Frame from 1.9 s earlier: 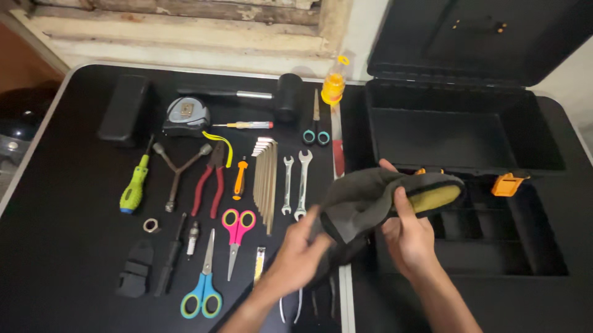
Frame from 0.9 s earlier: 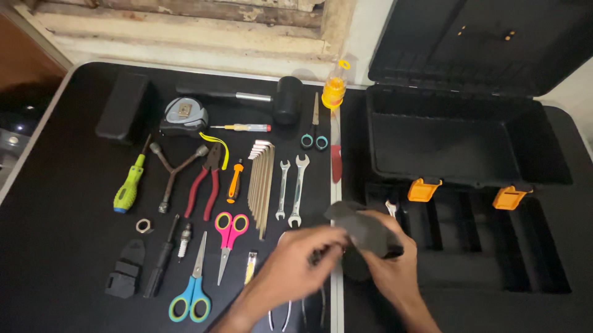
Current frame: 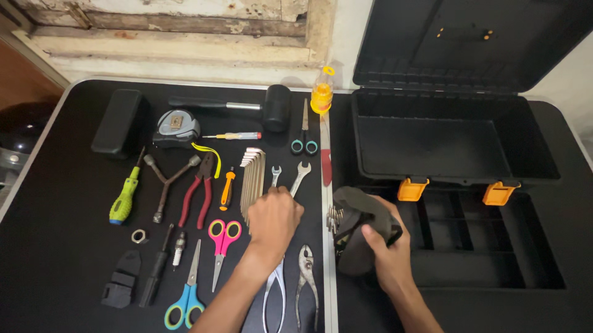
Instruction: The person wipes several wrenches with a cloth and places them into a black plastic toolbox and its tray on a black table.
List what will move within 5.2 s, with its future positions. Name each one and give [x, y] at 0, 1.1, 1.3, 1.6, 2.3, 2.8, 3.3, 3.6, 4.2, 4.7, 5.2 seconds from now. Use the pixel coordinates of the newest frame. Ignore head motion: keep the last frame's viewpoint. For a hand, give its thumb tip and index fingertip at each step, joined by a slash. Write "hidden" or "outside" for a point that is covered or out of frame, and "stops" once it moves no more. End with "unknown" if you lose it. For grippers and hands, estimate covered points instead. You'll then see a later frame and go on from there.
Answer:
dark gray cloth: [359, 225] [352, 208] [323, 231] [360, 205] [381, 208] [332, 233] [329, 233] [354, 215] [333, 228] [340, 220] [358, 212]
large silver open-end wrench: [291, 193] [322, 225] [323, 218] [328, 217] [329, 214] [326, 220] [325, 222] [327, 224] [330, 224] [324, 219] [328, 219]
left hand: [295, 203]/[283, 203] [309, 234]/[319, 229] [304, 229]/[312, 231] [306, 232]/[316, 226] [303, 231]/[313, 226] [304, 234]/[314, 225] [305, 233]/[315, 228] [308, 235]/[317, 230] [310, 235]/[318, 231] [304, 232]/[313, 227] [303, 233]/[314, 228]
right hand: [364, 227]/[369, 202] [343, 236]/[346, 203] [321, 256]/[320, 221] [353, 234]/[354, 198] [374, 223]/[386, 191] [331, 258]/[327, 222] [328, 259]/[320, 225] [349, 242]/[344, 206] [332, 252]/[324, 214] [334, 248]/[337, 204] [350, 238]/[358, 195]

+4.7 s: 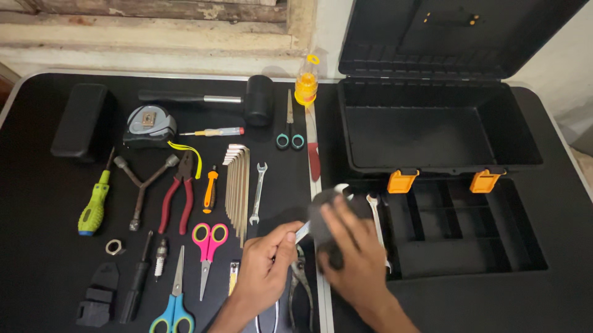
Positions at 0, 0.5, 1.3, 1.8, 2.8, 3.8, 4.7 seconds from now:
dark gray cloth: [330, 222] [349, 213] [310, 241] [345, 214] [321, 232] [337, 224] [303, 244]
left hand: [292, 236]/[302, 230] [291, 238]/[303, 231] [288, 235]/[301, 230] [290, 235]/[300, 229] [280, 234]/[302, 237] [293, 235]/[296, 246] [278, 226]/[287, 238]
right hand: [325, 250]/[326, 206] [340, 240]/[348, 195] [311, 268]/[302, 229] [340, 240]/[342, 202] [326, 260]/[314, 219] [339, 237]/[334, 205] [303, 271]/[292, 228]

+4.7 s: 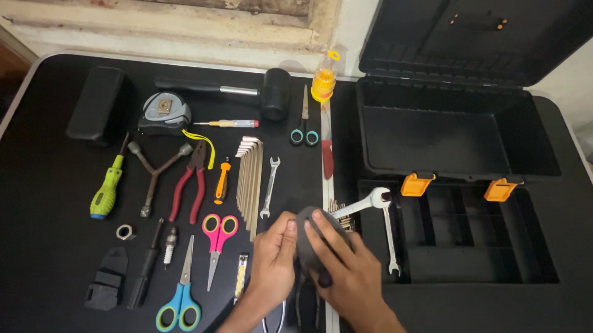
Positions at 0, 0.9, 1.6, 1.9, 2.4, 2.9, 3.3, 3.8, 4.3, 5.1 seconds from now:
dark gray cloth: [317, 240] [331, 227] [324, 235] [368, 214] [380, 238] [392, 223] [342, 224] [360, 211] stops
large silver open-end wrench: [338, 215] [333, 210] [337, 212] [333, 212] [346, 222] [330, 213] [330, 217] [331, 214] [333, 215] [323, 210]
left hand: [292, 221]/[301, 234] [293, 220]/[306, 231] [294, 219]/[305, 229] [291, 219]/[299, 229] [302, 225]/[313, 231] [301, 224]/[304, 239] [297, 224]/[306, 228] [292, 222]/[301, 228] stops
right hand: [315, 268]/[308, 225] [332, 254]/[327, 212] [327, 263]/[319, 218] [361, 235]/[369, 193] [384, 221]/[387, 212] [399, 213]/[405, 197] [342, 248]/[340, 205] [355, 232]/[357, 192] [355, 232]/[352, 194] [354, 240]/[353, 198]

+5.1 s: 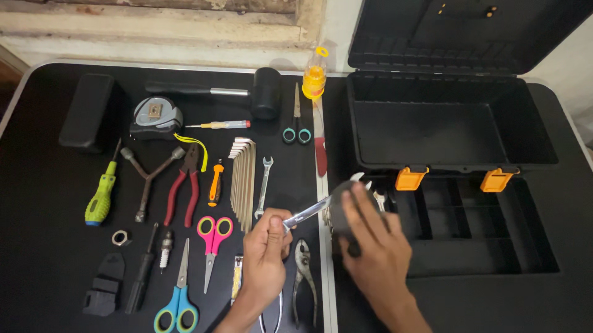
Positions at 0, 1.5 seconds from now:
dark gray cloth: [348, 211] [308, 242]
right hand: [347, 237]/[344, 195] [308, 262]/[293, 226]

